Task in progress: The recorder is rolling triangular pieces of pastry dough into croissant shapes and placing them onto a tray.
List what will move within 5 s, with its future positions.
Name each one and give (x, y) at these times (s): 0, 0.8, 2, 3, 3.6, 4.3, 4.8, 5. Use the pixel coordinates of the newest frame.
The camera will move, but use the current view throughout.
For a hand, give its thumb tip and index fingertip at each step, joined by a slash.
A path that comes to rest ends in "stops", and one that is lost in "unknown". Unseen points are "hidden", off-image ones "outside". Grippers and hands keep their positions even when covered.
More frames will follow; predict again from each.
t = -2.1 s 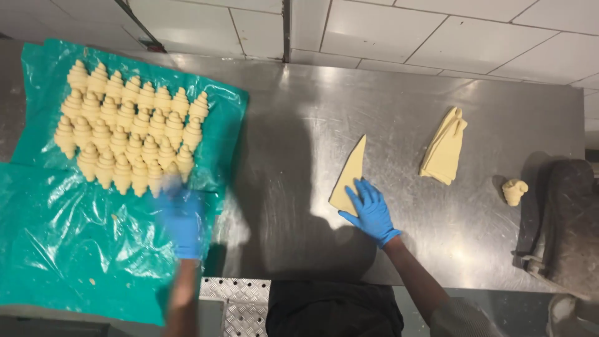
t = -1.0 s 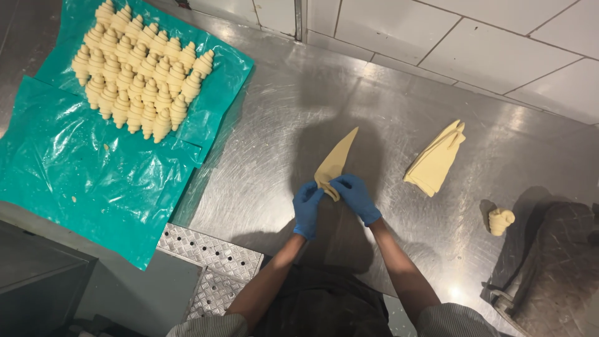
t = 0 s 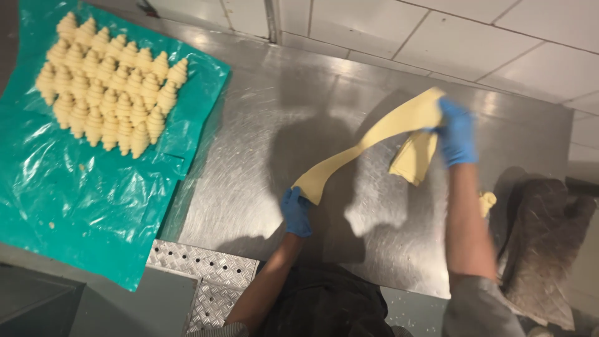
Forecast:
dough triangle for a croissant: (320, 174) (323, 187) (332, 202) (340, 189) (340, 198) (340, 197) (341, 191) (342, 187)
flat dough triangle: (407, 117) (466, 159) stops
left hand: (297, 189)/(299, 185) (303, 201)/(304, 202) (339, 265)/(333, 226) (340, 264)/(333, 223) (323, 268)/(319, 228) (329, 275)/(327, 230) (330, 264)/(328, 224) (331, 247)/(332, 214)
right hand: (445, 102)/(439, 98) (352, 212)/(326, 219) (338, 181)/(334, 180) (370, 114)/(365, 115) (331, 259)/(345, 239) (317, 255)/(328, 233) (326, 247)/(333, 226) (330, 236)/(336, 216)

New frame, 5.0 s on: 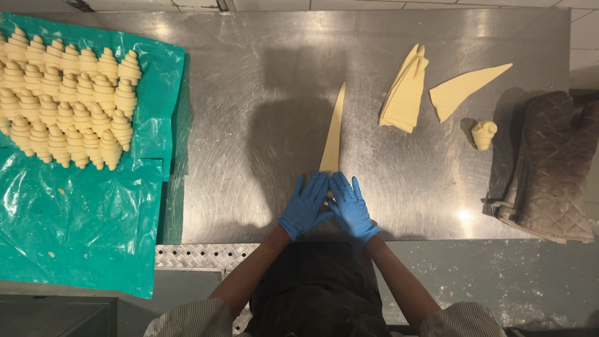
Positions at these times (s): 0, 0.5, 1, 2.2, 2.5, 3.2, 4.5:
dough triangle for a croissant: (332, 150) (330, 154) (334, 150) (342, 173) stops
left hand: (333, 213)/(327, 179) (325, 193)/(327, 177) (328, 185)/(330, 167) (331, 177)/(337, 164) (336, 181)/(343, 169) (342, 185)/(348, 166) (337, 178)/(349, 164)
right hand: (330, 202)/(332, 181) (333, 195)/(334, 181) (337, 185)/(337, 171) (353, 179)/(346, 146) (358, 183)/(351, 151) (357, 182)/(353, 152) (358, 174)/(352, 148)

